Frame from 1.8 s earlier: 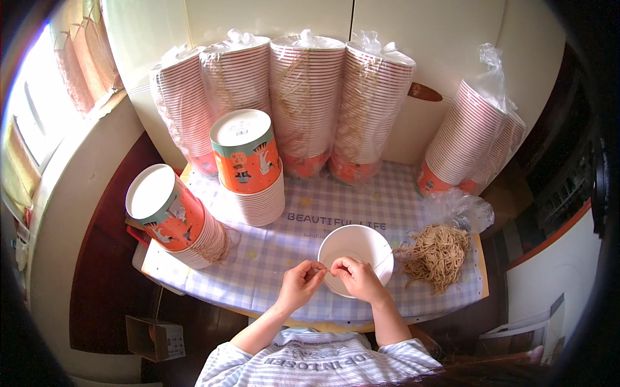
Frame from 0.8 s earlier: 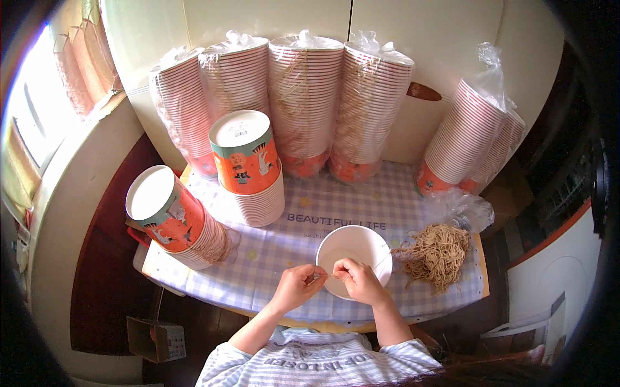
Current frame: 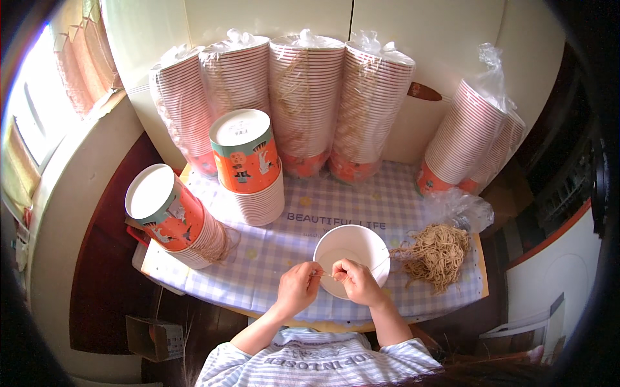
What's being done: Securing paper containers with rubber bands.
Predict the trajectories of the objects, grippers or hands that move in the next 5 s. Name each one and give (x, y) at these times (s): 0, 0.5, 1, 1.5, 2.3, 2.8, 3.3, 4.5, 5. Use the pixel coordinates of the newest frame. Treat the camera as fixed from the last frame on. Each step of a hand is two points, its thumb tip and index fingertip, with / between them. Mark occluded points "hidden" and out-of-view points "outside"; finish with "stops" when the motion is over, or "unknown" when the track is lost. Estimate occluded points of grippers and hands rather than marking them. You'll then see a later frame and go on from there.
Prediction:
orange printed paper bucket: (352, 260) (350, 261) (350, 259) (349, 260) (349, 259) (348, 259) (348, 259) (337, 249) (339, 250)
thin tan elastic band: (327, 275) (332, 273) (331, 271) (331, 272) (333, 275) (329, 274) (329, 280) (319, 295) (323, 295)
left hand: (318, 275)/(318, 270) (329, 278)/(328, 270) (326, 275)/(325, 270) (327, 276)/(326, 269) (329, 278)/(325, 273) (324, 276)/(321, 270) (322, 281)/(323, 276) (312, 296)/(312, 292) (319, 297)/(321, 292)
right hand: (336, 273)/(337, 273) (335, 270)/(336, 269) (337, 271)/(338, 269) (334, 274)/(335, 272) (337, 272)/(339, 271) (334, 279)/(336, 276) (337, 281)/(336, 279) (328, 302)/(327, 299) (329, 303)/(328, 299)

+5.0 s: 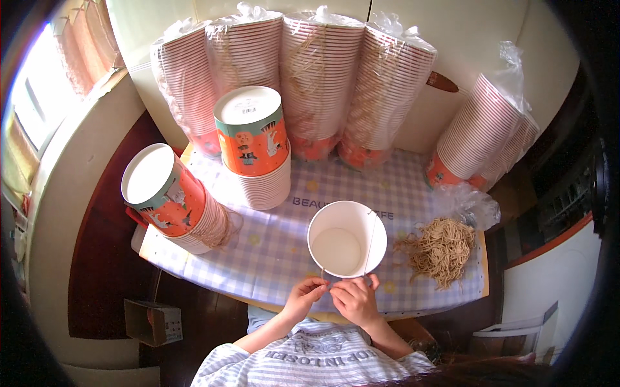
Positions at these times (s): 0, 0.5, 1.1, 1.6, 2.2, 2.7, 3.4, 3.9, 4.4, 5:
orange printed paper bucket: (347, 240) (348, 240) (344, 234) (345, 235) (345, 235) (347, 237) (347, 235) (348, 237) (308, 259) (226, 254)
thin tan elastic band: (328, 286) (330, 288) (329, 274) (327, 280) (326, 278) (323, 277) (323, 276) (344, 278) (302, 271) hidden
left hand: (324, 288)/(326, 283) (325, 288)/(328, 287) (321, 274)/(326, 273) (324, 278)/(325, 274) (322, 274)/(322, 273) (319, 266)/(319, 267) (320, 265)/(316, 263) (313, 261)/(321, 253) (281, 270)/(280, 262) (235, 305)/(181, 258)
right hand: (334, 295)/(334, 291) (334, 296)/(334, 294) (345, 289)/(345, 285) (328, 289)/(331, 287) (331, 288)/(331, 287) (332, 294)/(329, 293) (332, 294)/(329, 295) (351, 290)/(357, 283) (341, 290)/(349, 275) (278, 261)/(295, 239)

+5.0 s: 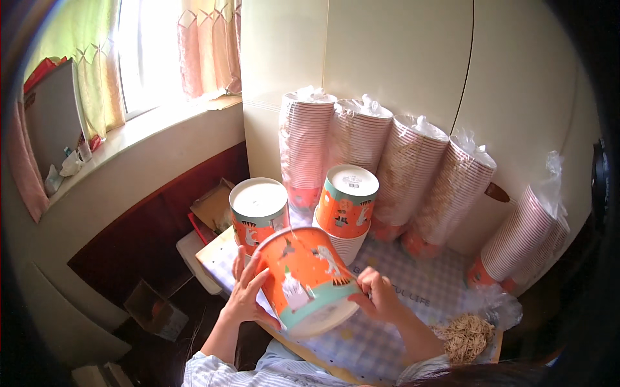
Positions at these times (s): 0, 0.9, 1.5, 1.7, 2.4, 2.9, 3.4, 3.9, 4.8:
orange printed paper bucket: (306, 281) (253, 195) (259, 213) (258, 213) (258, 214) (258, 214) (263, 213) stops
left hand: (284, 325)/(267, 269) (253, 230)/(217, 185) (257, 241)/(227, 200) (256, 242)/(226, 202) (257, 244)/(226, 204) (257, 243)/(225, 207) (306, 248)/(301, 230) (343, 206)/(337, 186) (345, 201)/(338, 185)
right hand: (344, 299)/(363, 286) (273, 221)/(289, 177) (276, 239)/(292, 197) (276, 239)/(291, 196) (276, 242)/(292, 200) (294, 275)/(303, 252) (320, 340)/(324, 328) stops

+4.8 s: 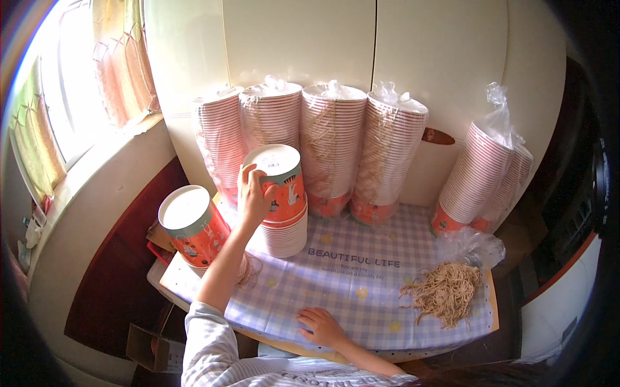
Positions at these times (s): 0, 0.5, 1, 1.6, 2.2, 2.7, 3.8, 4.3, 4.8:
orange printed paper bucket: (275, 183) (270, 164) (257, 203) (306, 273) (320, 279) (322, 285) (326, 276) (325, 274) (332, 273)
left hand: (274, 188)/(261, 174) (263, 178)/(250, 165) (212, 230)/(205, 222) (264, 272)/(281, 266) (284, 286)/(291, 280) (288, 295)/(284, 284) (324, 315)/(326, 309) stops
right hand: (301, 329)/(299, 317) (301, 329)/(299, 318) (301, 329)/(299, 319) (339, 303)/(332, 293) (353, 299)/(358, 296) (351, 304)/(358, 301) (328, 314)/(333, 310) (328, 314)/(332, 311) (337, 314)/(340, 309)

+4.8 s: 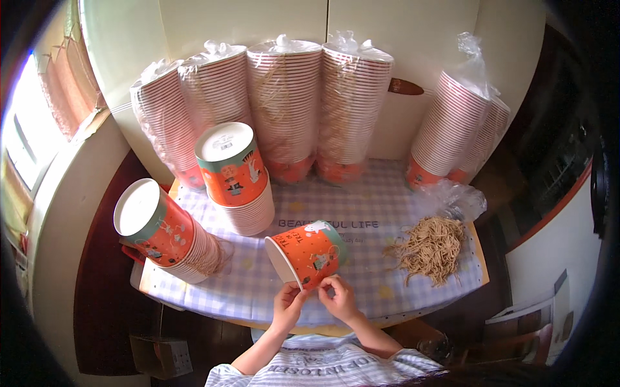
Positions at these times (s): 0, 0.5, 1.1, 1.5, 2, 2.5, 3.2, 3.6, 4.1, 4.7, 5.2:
orange printed paper bucket: (306, 254) (310, 250) (313, 249) (310, 250) (299, 248) (299, 248) (299, 248) (299, 248) (291, 251) stops
thin tan elastic band: hidden (390, 259) (390, 259) (352, 277) (324, 300) (322, 300) (316, 298) (309, 292) (297, 259) stops
left hand: (305, 291)/(304, 284) (303, 290)/(303, 285) (303, 291)/(302, 286) (306, 295)/(300, 287) (319, 311)/(317, 300) (319, 306)/(320, 298) (313, 301)/(311, 300) (306, 294)/(305, 292) (289, 266)/(282, 256) (296, 263)/(290, 250) (294, 266)/(290, 252)
right hand: (321, 288)/(323, 283) (384, 268)/(384, 264) (385, 266)/(386, 266) (347, 284)/(348, 282) (329, 298)/(329, 294) (327, 301)/(331, 297) (319, 301)/(321, 297) (313, 294)/(314, 290) (301, 261)/(303, 258) (298, 252)/(300, 250) (297, 256)/(298, 254)

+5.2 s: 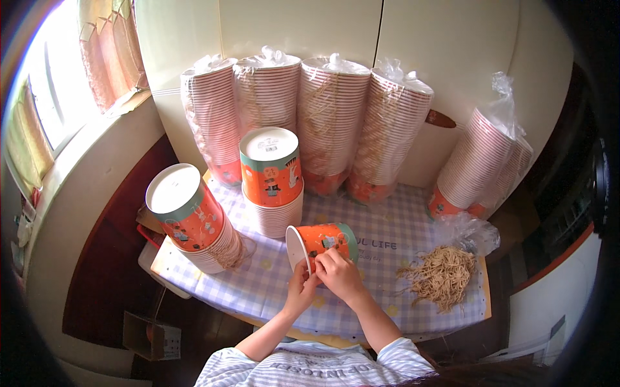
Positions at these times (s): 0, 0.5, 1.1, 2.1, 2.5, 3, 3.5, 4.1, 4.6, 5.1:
orange printed paper bucket: (322, 253) (322, 255) (286, 272) (297, 267) stops
thin tan elastic band: (315, 262) (312, 264) (323, 279) (330, 274) (339, 273) (338, 270) stops
left hand: (313, 273)/(312, 258) (307, 270)/(312, 262) (317, 282)/(317, 277) (325, 262)/(328, 268) (332, 270)/(336, 269) (332, 273)/(334, 275) (332, 266)/(333, 269) (331, 271)/(329, 265) (331, 266)/(329, 258) (330, 272)/(333, 266)
right hand: (319, 263)/(320, 261) (319, 266)/(320, 264) (323, 281)/(324, 277) (329, 281)/(336, 273) (345, 278)/(345, 273) (347, 271)/(343, 269) (342, 274)/(344, 272) (337, 272)/(339, 268) stops

